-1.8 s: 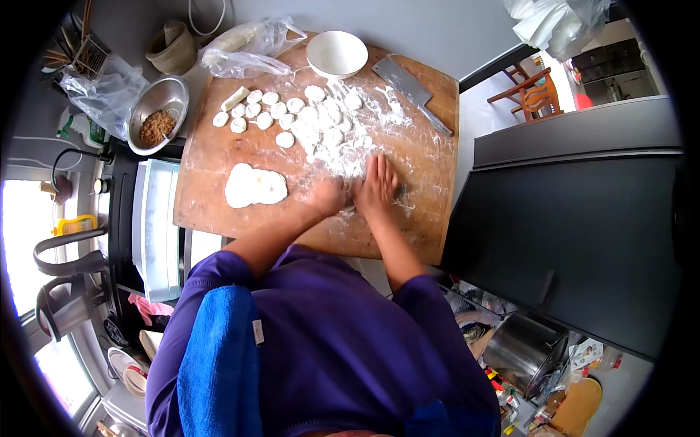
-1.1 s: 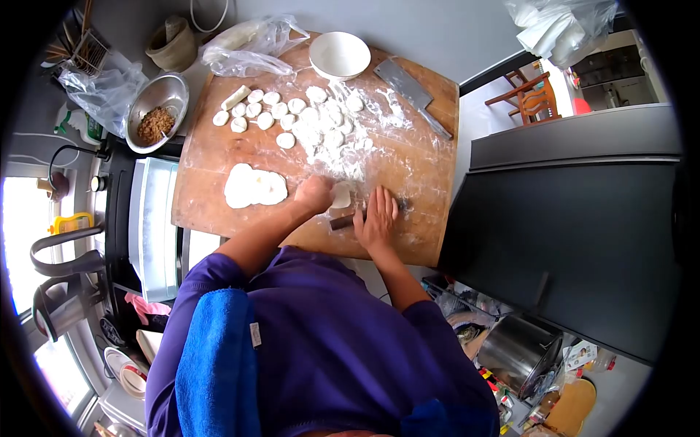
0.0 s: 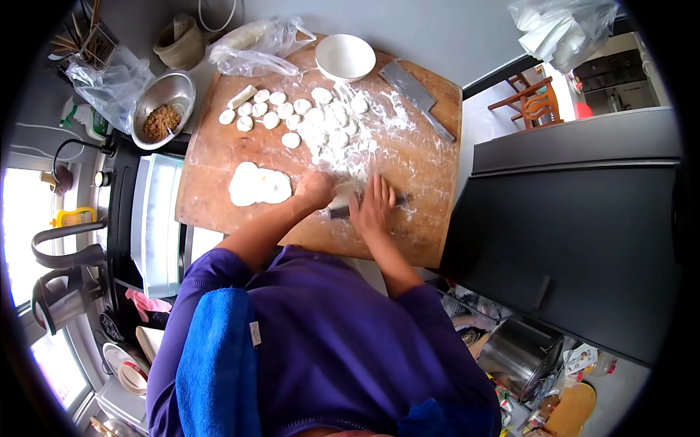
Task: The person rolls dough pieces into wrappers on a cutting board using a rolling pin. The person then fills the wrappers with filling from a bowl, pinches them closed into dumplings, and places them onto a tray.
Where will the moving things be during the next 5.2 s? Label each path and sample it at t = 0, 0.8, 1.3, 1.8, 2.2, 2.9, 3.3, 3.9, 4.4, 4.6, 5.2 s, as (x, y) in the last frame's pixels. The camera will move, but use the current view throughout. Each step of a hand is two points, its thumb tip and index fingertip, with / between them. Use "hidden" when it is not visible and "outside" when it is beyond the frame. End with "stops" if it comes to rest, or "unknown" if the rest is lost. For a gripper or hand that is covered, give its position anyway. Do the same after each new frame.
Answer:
round white dough piece: (342, 196) (338, 197) (285, 193) stops
round white dough piece: (291, 140) (291, 140) (291, 140) (346, 198) (346, 196) (348, 191) (346, 191) (340, 202) (339, 201) (341, 194) (317, 203)
left hand: (334, 190)/(331, 188) (332, 194)/(328, 192) (287, 138)/(281, 137) (346, 199)/(340, 192) (344, 193)/(340, 191) (342, 187)/(335, 189) (343, 190)/(339, 191) (337, 193)/(336, 189) (328, 199)/(325, 194) (333, 191)/(331, 188) (310, 202)/(305, 199)
right hand: (356, 199)/(377, 179) (350, 193)/(370, 175) (355, 211)/(368, 194) (360, 192)/(378, 172) (356, 181)/(373, 162) (356, 173)/(378, 153) (356, 178)/(378, 157) (358, 210)/(379, 188) (357, 204)/(379, 185) (352, 184)/(376, 166) (357, 212)/(373, 194)

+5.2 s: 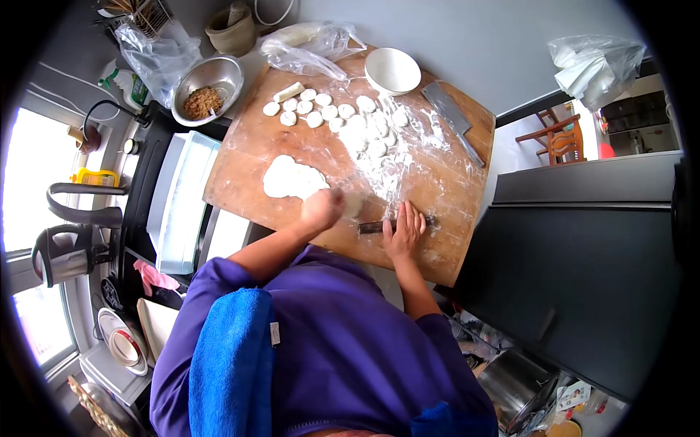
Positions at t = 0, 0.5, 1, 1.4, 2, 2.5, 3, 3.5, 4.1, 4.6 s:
dark wooden rolling pin: (396, 224) (396, 222) (399, 222) (399, 222) (398, 222) (400, 221) (400, 221) (400, 207) (399, 226) (399, 225)
round white dough piece: (349, 205) (292, 174) (294, 161) stops
round white dough piece: hidden hidden hidden (386, 148) (350, 173) (381, 210) (387, 209) (382, 209) (377, 210) (376, 212)
left hand: (342, 203)/(337, 200) (317, 211)/(315, 183) (381, 150)/(379, 139) (382, 152)/(384, 148) (346, 168)/(336, 169) (375, 209)/(374, 202) (381, 207)/(377, 205) (383, 197)/(375, 198) (370, 201)/(364, 199) (364, 212)/(360, 210)

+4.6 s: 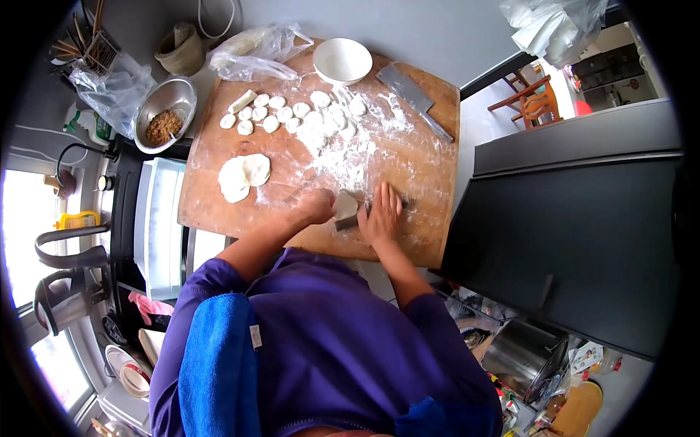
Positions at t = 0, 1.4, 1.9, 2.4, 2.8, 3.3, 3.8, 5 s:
dark wooden rolling pin: (371, 215) (367, 205) (369, 213) (370, 218) (371, 218) (371, 218) (370, 218) (368, 198)
round white dough piece: (345, 206) (340, 201) (343, 207) (255, 175) stops
round white dough piece: hidden hidden hidden hidden hidden (299, 140) (305, 160) (346, 192)
left hand: (334, 208)/(330, 206) (338, 199)/(331, 197) (342, 201)/(335, 197) (290, 147)/(285, 143) (321, 148)/(318, 134) (305, 143)/(299, 144) (310, 165)/(306, 163) (347, 198)/(338, 195)
right hand: (363, 206)/(382, 185) (354, 187)/(375, 170) (355, 204)/(373, 185) (359, 215)/(373, 199) (361, 215)/(373, 200) (361, 214)/(372, 198) (363, 214)/(373, 198) (353, 177)/(377, 159)

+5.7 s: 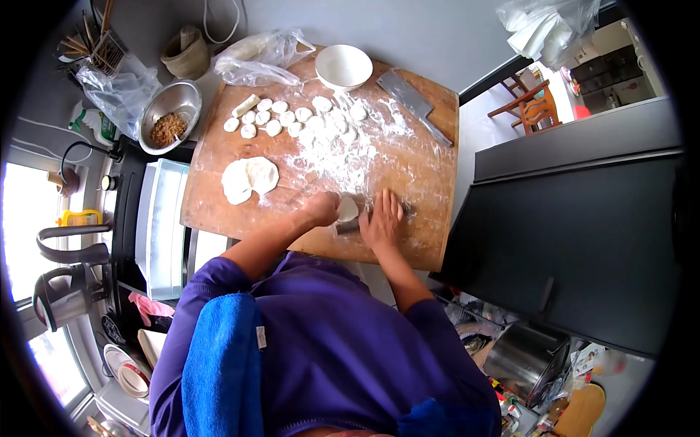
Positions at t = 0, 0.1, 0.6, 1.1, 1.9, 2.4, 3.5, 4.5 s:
dark wooden rolling pin: (371, 220) (372, 205) (369, 204) (370, 215) (369, 223) (409, 191) (403, 167) (325, 199)
steel cleaver: (413, 103) (413, 103) (413, 103) (413, 103) (413, 103) (413, 103) (413, 103) (442, 117)
round white dough piece: (347, 209) (349, 200) (346, 211) (346, 208) (250, 177) stops
left hand: (338, 211)/(335, 208) (343, 203)/(338, 200) (343, 197)/(337, 196) (341, 201)/(336, 198) (253, 189)/(237, 175) (374, 229)/(386, 205) (384, 175)/(375, 161) (333, 186)/(328, 188)
right hand: (364, 215)/(383, 194) (362, 188)/(382, 170) (360, 183)/(383, 167) (363, 207)/(385, 190) (363, 230)/(370, 210) (405, 194)/(411, 183) (397, 168)/(404, 156) (444, 146)/(455, 132)

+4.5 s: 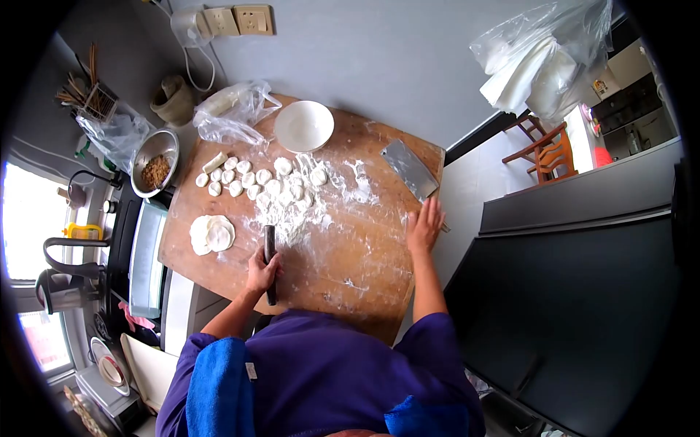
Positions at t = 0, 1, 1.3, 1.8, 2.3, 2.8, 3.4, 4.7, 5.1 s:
dark wooden rolling pin: (270, 265) (272, 265) (272, 265) (272, 265) (322, 240) (424, 224) (404, 222) (356, 270) (353, 275)
steel cleaver: (416, 180) (415, 180) (415, 180) (415, 180) (415, 180) (415, 180) (377, 179) (371, 181) (371, 181)
round white dough piece: hidden hidden hidden hidden hidden hidden (315, 186) (336, 261) (331, 258)
left hand: (278, 253)/(275, 254) (281, 255)/(279, 255) (282, 254)/(279, 256) (281, 253)/(278, 256) (311, 235)/(315, 230) (316, 187)/(317, 174) (325, 193)/(322, 186) (331, 261)/(327, 257) (324, 259)/(317, 257)
right hand: (413, 215)/(427, 200) (318, 185)/(328, 159) (371, 205)/(398, 192) (337, 303)/(359, 274) (319, 248)/(321, 229) (418, 224)/(425, 214) (404, 217)/(405, 209) (350, 268)/(361, 245) (348, 269)/(361, 247)

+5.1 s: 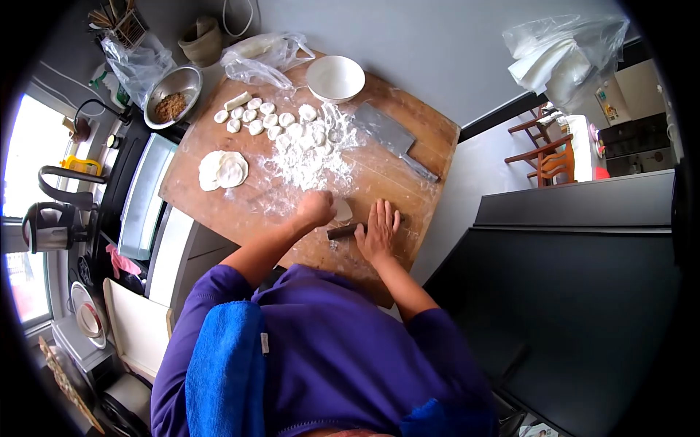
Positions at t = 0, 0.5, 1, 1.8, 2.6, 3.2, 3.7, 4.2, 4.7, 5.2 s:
dark wooden rolling pin: (364, 226) (364, 221) (364, 210) (365, 217) (364, 230) (356, 227) (355, 219) (360, 217) (366, 220) (361, 211)
round white dough piece: (341, 210) (343, 214) (341, 208) (336, 209) (340, 215) (243, 181) stops
round white dough piece: hidden hidden hidden hidden hidden hidden (279, 136) (350, 203) (343, 207) (338, 208)
left hand: (336, 208)/(329, 206) (337, 211)/(333, 209) (337, 203)/(332, 203) (330, 216)/(325, 213) (330, 221)/(326, 217) (235, 169)/(228, 164) (287, 136)/(281, 135) (353, 198)/(346, 194) (338, 206)/(333, 204) (337, 208)/(331, 207)
right hand: (360, 219)/(376, 199) (356, 212)/(373, 190) (349, 190)/(369, 171) (349, 201)/(371, 183) (350, 224)/(367, 204) (353, 234)/(348, 223) (362, 220)/(360, 206) (361, 204)/(369, 197) (361, 212)/(373, 190) (354, 203)/(368, 180)

